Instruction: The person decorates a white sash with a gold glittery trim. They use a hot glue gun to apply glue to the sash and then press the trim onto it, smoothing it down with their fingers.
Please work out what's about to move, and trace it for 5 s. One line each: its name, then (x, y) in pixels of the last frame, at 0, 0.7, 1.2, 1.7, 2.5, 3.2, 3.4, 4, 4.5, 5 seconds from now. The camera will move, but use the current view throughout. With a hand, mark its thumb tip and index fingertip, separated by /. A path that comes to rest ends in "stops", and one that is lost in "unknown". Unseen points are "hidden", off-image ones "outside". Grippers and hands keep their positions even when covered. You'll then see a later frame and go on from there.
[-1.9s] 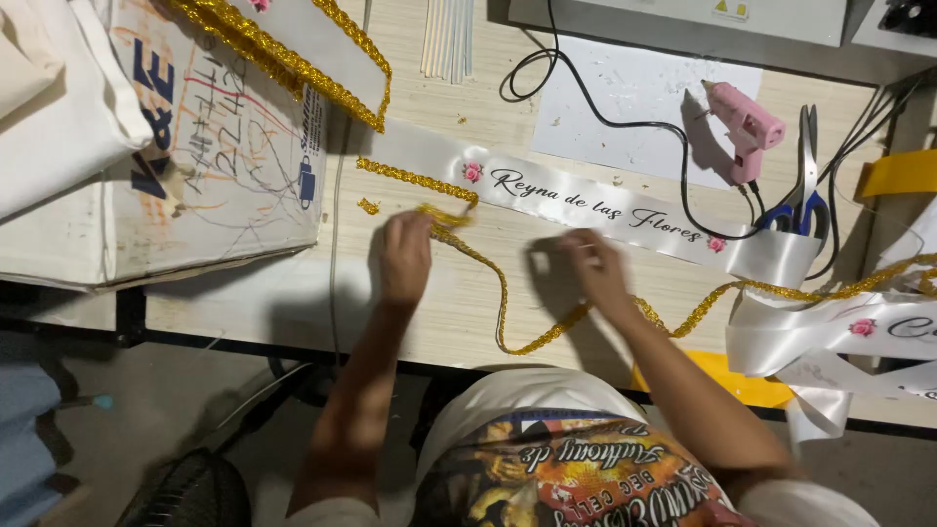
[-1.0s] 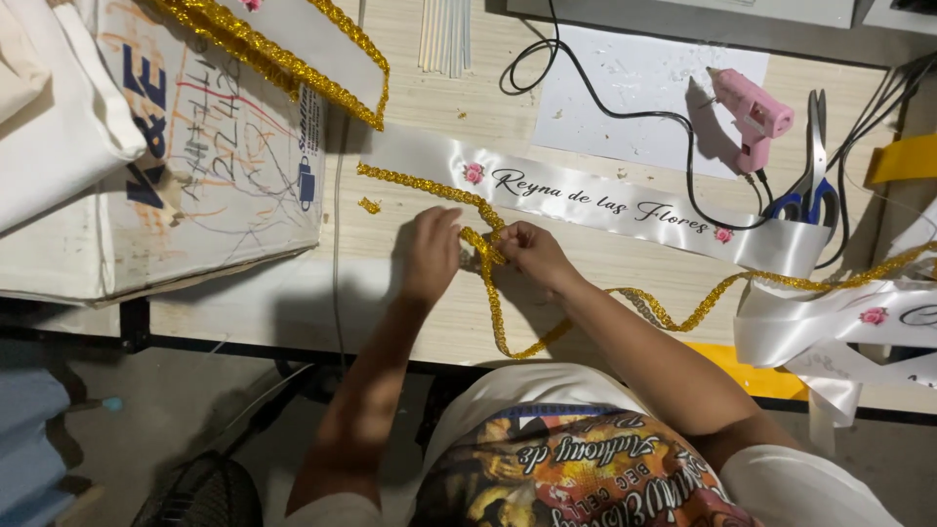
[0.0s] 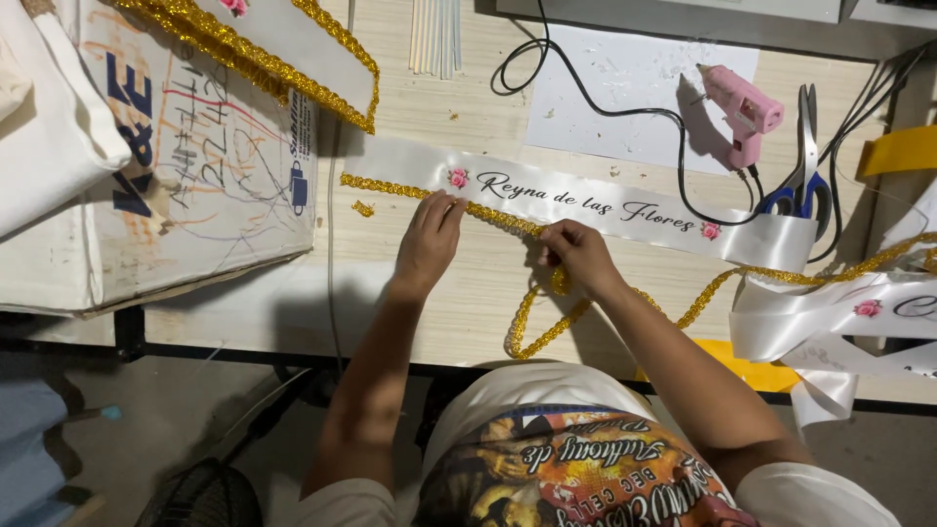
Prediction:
gold glittery trim: (550, 249) (562, 222) (564, 225) (563, 220) (558, 223) (559, 222) (559, 222) (543, 221) (562, 226) (561, 228)
left hand: (456, 219)/(461, 201) (455, 222)/(465, 205) (452, 223)/(462, 204) (452, 221)/(462, 205) (454, 222)/(462, 204) (454, 222)/(462, 205) (455, 222)/(462, 205) (457, 221)/(461, 205) (483, 211)/(461, 204) (495, 212)/(459, 204)
right hand: (547, 233)/(541, 240) (568, 222)/(568, 222) (568, 224)/(571, 228) (565, 219)/(576, 226) (567, 222)/(577, 219) (568, 223)/(578, 221) (567, 224)/(578, 222) (569, 237)/(556, 219) (554, 241)/(533, 208) (547, 243)/(521, 208)

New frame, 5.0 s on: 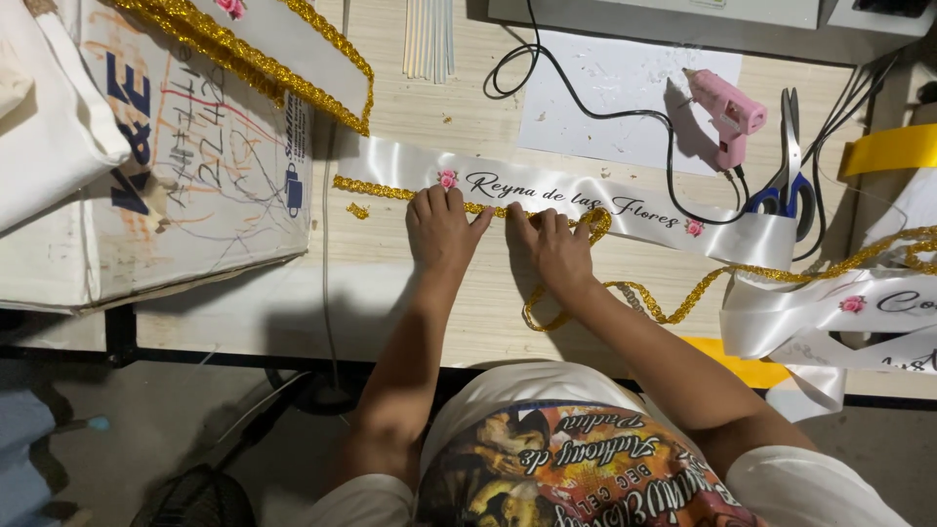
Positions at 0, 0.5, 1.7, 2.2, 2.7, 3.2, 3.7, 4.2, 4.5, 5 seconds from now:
white "Reyna de las Flores" sash: (568, 195) (568, 195) (568, 195) (568, 195) (568, 195) (568, 195) (568, 195) (569, 184) (566, 178) (530, 161)
gold glittery trim: (556, 222) (564, 222) (566, 220) (548, 217) (562, 220) (572, 219) (566, 211) (573, 211) (567, 204) (549, 186)
left hand: (490, 208)/(454, 200) (491, 209)/(451, 200) (484, 205)/(445, 194) (447, 230)/(440, 208) (456, 230)/(451, 200) (456, 225)/(451, 193) (450, 202)/(445, 179) (407, 161)/(355, 155) (422, 155)/(400, 127) (358, 96)/(324, 60)
right hand: (542, 238)/(516, 203) (539, 239)/(506, 207) (547, 245)/(537, 210) (551, 237)/(553, 228) (488, 244)/(488, 219) (539, 252)/(535, 239) (565, 235)/(573, 218) (608, 201)/(612, 200) (571, 212)/(591, 182) (564, 199)/(562, 174)

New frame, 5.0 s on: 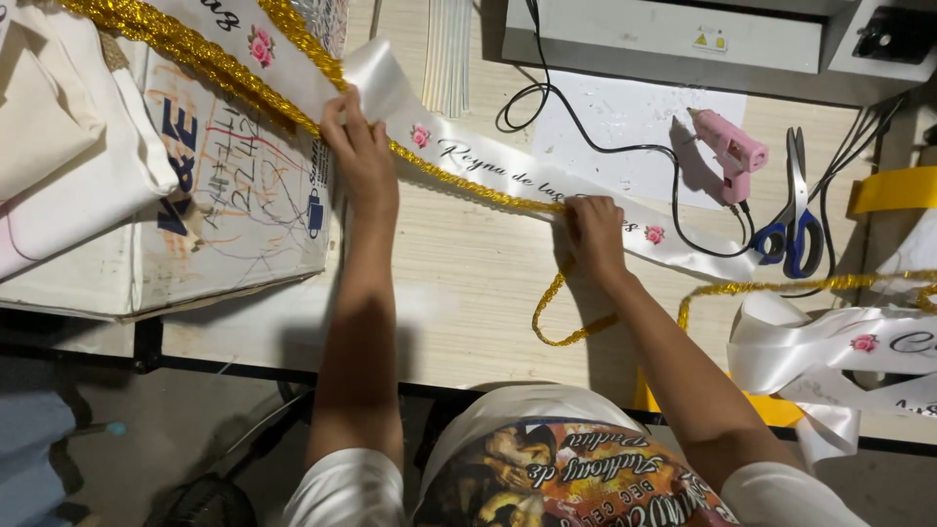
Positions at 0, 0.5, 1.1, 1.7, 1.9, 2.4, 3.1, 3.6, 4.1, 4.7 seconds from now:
gold glittery trim: (556, 209) (545, 221) (551, 222) (592, 237) (590, 235) (567, 246) (528, 225) (522, 229) (517, 284) (513, 282)
left hand: (381, 119)/(352, 87) (368, 183)/(339, 168) (492, 220)/(491, 205) (488, 219)/(490, 205) (487, 219)/(490, 204) (484, 215)/(482, 201) (512, 226)/(505, 213) (565, 238)/(554, 238) (519, 213)/(512, 209) (465, 186)/(463, 179)
right hand: (571, 223)/(569, 199) (556, 229)/(562, 219) (576, 235)/(579, 222) (655, 263)/(655, 246) (695, 271)/(697, 264) (536, 268)/(534, 258) (545, 258)/(544, 242) (547, 222)/(547, 210) (574, 215)/(574, 205) (577, 214)/(577, 206)

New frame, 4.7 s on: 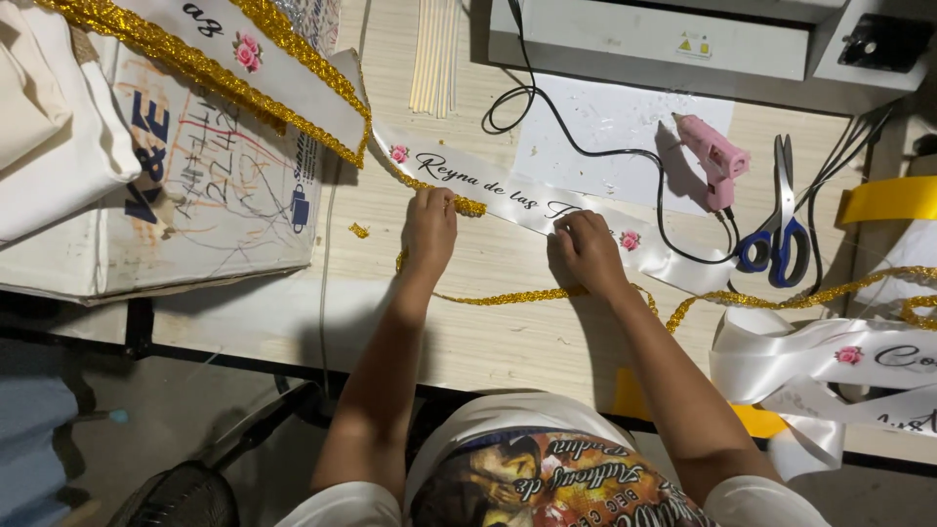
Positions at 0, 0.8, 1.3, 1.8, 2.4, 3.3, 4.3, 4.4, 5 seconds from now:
gold glittery trim: (498, 299) (522, 301) (519, 299) (516, 295) (500, 292) stops
pink hot glue gun: (713, 155) (729, 167) (730, 154) (796, 145) (539, 198) (512, 200) (530, 206) (534, 207) (565, 212)
left hand: (452, 204)/(450, 198) (495, 229)/(492, 217) (485, 222)/(485, 213) (482, 221)/(481, 214) (476, 216)/(475, 212) stops
right hand: (560, 233)/(561, 224) (701, 194)/(764, 176) (723, 177)/(733, 158) (770, 151)/(783, 133) (548, 207)/(543, 200) (520, 212)/(532, 203) (537, 217)/(551, 216) (542, 218)/(556, 217) (569, 224)/(581, 225)

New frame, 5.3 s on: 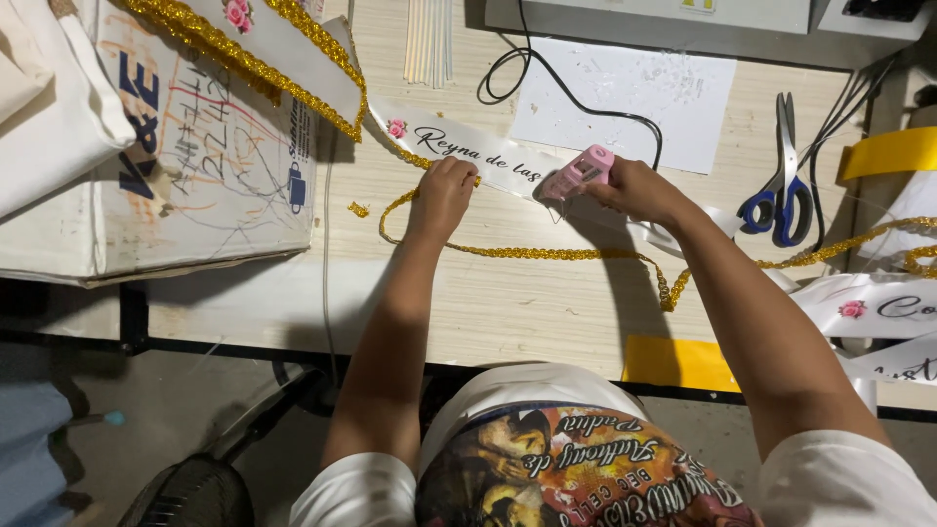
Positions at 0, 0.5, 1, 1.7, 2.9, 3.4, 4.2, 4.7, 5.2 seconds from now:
gold glittery trim: (509, 252) (510, 252) (510, 253) (513, 252) (518, 220) (533, 205) (569, 211) stops
pink hot glue gun: (581, 173) (597, 178) (607, 186) (755, 113) (735, 118) stops
left hand: (471, 177)/(473, 171) (474, 175)/(474, 171) (475, 176)/(474, 170) (478, 181)/(477, 174) (520, 249)/(514, 238) (479, 197)/(485, 177) (481, 200)/(485, 179) (486, 205)/(493, 181) (486, 206)/(493, 182)
right hand: (583, 189)/(597, 187) (601, 194)/(614, 192) (613, 202)/(621, 196) (735, 130)/(749, 112) (516, 186)/(505, 210) (538, 207)/(543, 212) (581, 211)/(587, 213) stops

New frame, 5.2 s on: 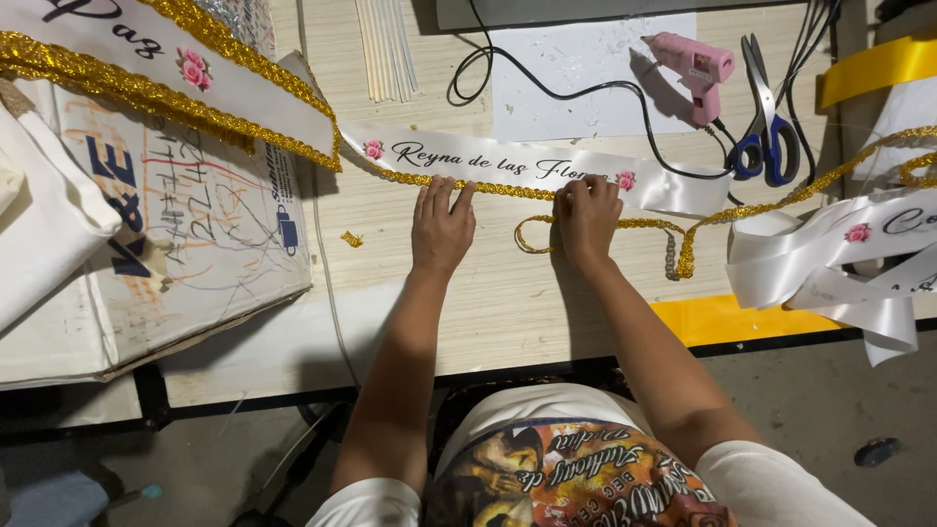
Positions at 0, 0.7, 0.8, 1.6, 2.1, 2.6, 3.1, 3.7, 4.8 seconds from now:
gold glittery trim: (548, 195) (544, 194) (542, 195) (523, 192) (519, 190) (518, 190) (519, 191) (541, 196) (559, 199)
left hand: (468, 207)/(470, 182) (445, 187)/(435, 166) (453, 193)/(442, 174) (495, 183)/(442, 155) (507, 187)/(448, 154) (510, 187)/(450, 155) (506, 188)/(450, 157) (463, 178)/(441, 163) (484, 229)/(478, 213)
right hand: (559, 195)/(568, 189) (556, 214)/(559, 193) (554, 215)/(556, 194) (533, 191)/(554, 195) (524, 190)/(552, 194) (525, 192)/(554, 193) (526, 191)/(557, 193) (558, 194)/(563, 193) (530, 229)/(533, 206)

